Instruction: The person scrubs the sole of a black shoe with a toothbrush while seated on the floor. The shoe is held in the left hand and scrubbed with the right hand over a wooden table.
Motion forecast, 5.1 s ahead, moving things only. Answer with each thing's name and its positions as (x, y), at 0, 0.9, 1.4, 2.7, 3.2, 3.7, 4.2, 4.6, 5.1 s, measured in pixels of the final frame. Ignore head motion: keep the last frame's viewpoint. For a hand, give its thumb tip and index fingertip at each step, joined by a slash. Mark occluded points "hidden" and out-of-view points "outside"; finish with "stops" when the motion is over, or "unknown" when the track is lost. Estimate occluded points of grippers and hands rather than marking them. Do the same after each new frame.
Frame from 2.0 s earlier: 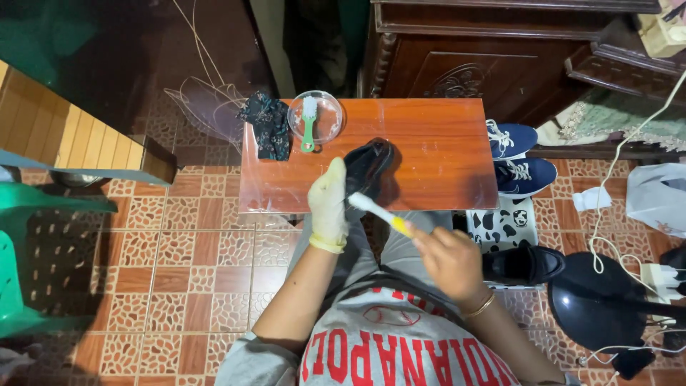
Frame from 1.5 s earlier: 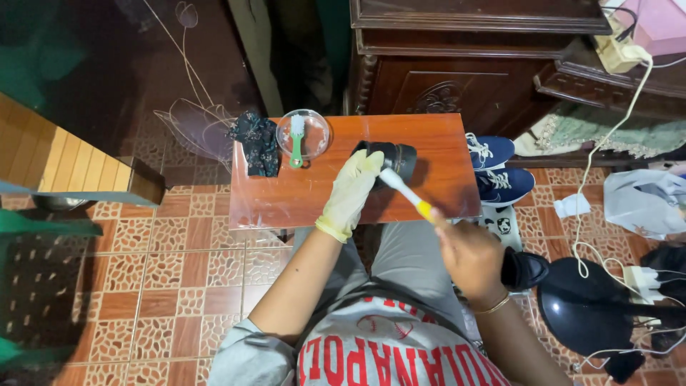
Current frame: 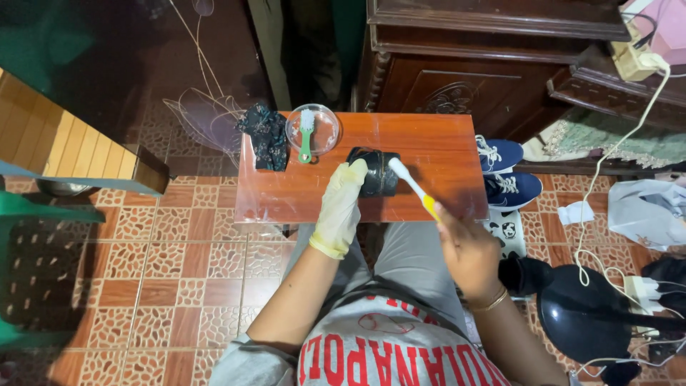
black leather shoe: (374, 172) (374, 149) (365, 155) (361, 169) (352, 175) (391, 182) (394, 188) (394, 190) (384, 165)
yellow and white toothbrush: (423, 197) (394, 185) (400, 169) (398, 184) (397, 187) (385, 204) (407, 204) (404, 204) (390, 193)
left hand: (368, 152)/(357, 150) (347, 161)/(357, 159) (338, 163)/(352, 158) (343, 168)/(351, 149) (323, 168)/(336, 150) (344, 183)/(355, 182) (373, 186)/(358, 184) (360, 184)/(373, 195) (347, 166)/(369, 175)
right hand: (442, 224)/(436, 207) (415, 208)/(408, 191) (425, 192)/(417, 178) (420, 210)/(410, 194) (412, 213)/(406, 196) (399, 222)/(393, 210) (415, 223)/(412, 206) (412, 226)/(411, 207) (401, 209)/(395, 190)

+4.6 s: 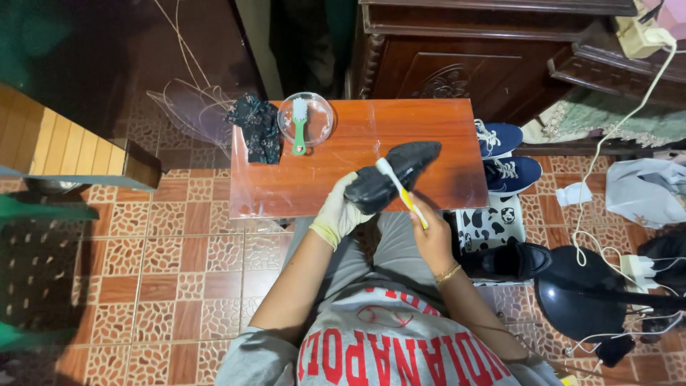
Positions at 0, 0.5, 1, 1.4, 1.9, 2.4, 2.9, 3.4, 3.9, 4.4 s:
black leather shoe: (391, 176) (381, 150) (381, 152) (382, 152) (381, 152) (380, 151) (380, 152) (381, 154) (382, 160) (379, 161)
yellow and white toothbrush: (402, 191) (387, 179) (378, 187) (375, 187) (406, 160) (389, 186) (401, 179) (403, 178) (422, 162) (406, 174)
left hand: (357, 171)/(370, 181) (343, 152)/(366, 161) (341, 156)/(363, 167) (341, 156)/(364, 167) (341, 153)/(367, 167) stops
right hand: (411, 212)/(409, 194) (399, 196)/(393, 176) (391, 205)/(386, 186) (392, 202)/(387, 189) (416, 169)/(420, 164) (398, 194)/(404, 185) (408, 187)/(415, 180) (411, 186)/(416, 180) (430, 173)/(437, 170) (412, 182)/(418, 179)

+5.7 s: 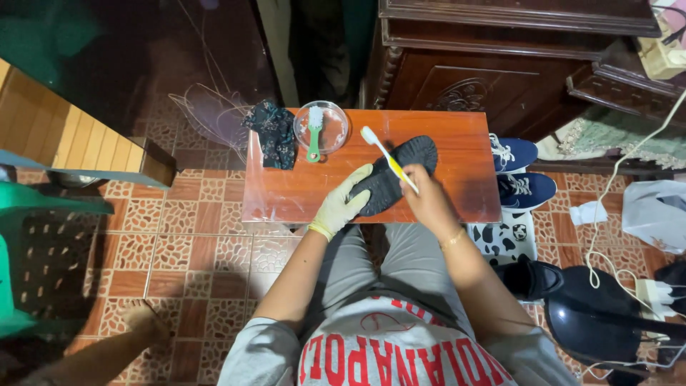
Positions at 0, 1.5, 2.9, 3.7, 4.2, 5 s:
yellow and white toothbrush: (391, 161) (399, 198) (375, 211) (389, 187) (380, 176) (377, 185)
left hand: (369, 194)/(369, 170) (360, 186)/(361, 163) (341, 176)/(344, 159) (340, 173)/(343, 157) (343, 174)/(345, 158) (345, 171)/(348, 163)
right hand: (401, 186)/(402, 173) (417, 220)/(408, 203) (394, 237)/(387, 226) (410, 201)/(404, 194) (387, 176)/(394, 174) (382, 187)/(390, 181)

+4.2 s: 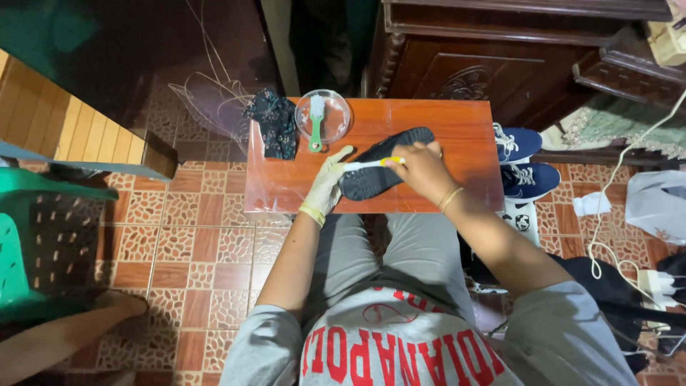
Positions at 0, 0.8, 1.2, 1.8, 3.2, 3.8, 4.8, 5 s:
yellow and white toothbrush: (382, 163) (378, 172) (389, 161) (389, 165) (391, 172) (392, 175) (397, 172) (398, 173)
right hand: (389, 163)/(396, 161) (384, 174)/(392, 168) (395, 164)/(403, 158) (395, 169)/(402, 164) (395, 176)/(401, 171) (397, 178)/(403, 173) (402, 175)/(409, 169) (401, 176)/(410, 171)

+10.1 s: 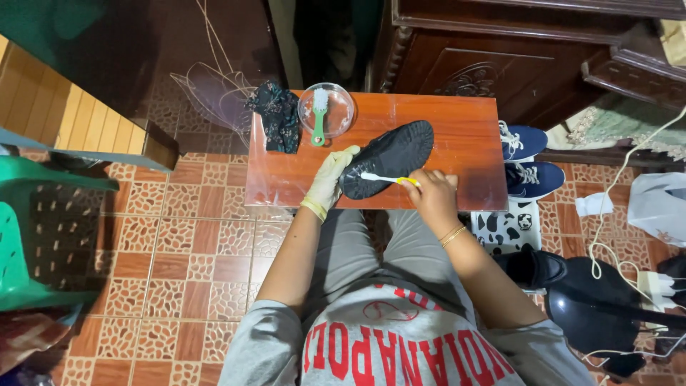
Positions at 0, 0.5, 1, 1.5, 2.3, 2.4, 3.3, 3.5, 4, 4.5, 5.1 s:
yellow and white toothbrush: (399, 180) (400, 171) (379, 192) (387, 181) (382, 191) (396, 171) (362, 119) (359, 121) (408, 170) (405, 187) (407, 191)
left hand: (350, 154)/(350, 156) (351, 154)/(351, 157) (349, 154)/(349, 157) (350, 153)/(350, 157) (350, 153)/(349, 156) (351, 151)/(350, 155) (349, 150)/(348, 155) (351, 150)/(349, 153) (355, 155)/(353, 157) (359, 153)/(359, 153) (365, 157)/(365, 156)
right hand: (400, 184)/(410, 180) (404, 176)/(412, 173) (383, 196)/(391, 190) (391, 186)/(400, 180) (388, 194)/(394, 188) (399, 175)/(406, 171) (381, 128)/(377, 124) (376, 127)/(372, 126) (423, 191)/(423, 176) (422, 208)/(421, 191) (418, 210)/(417, 197)

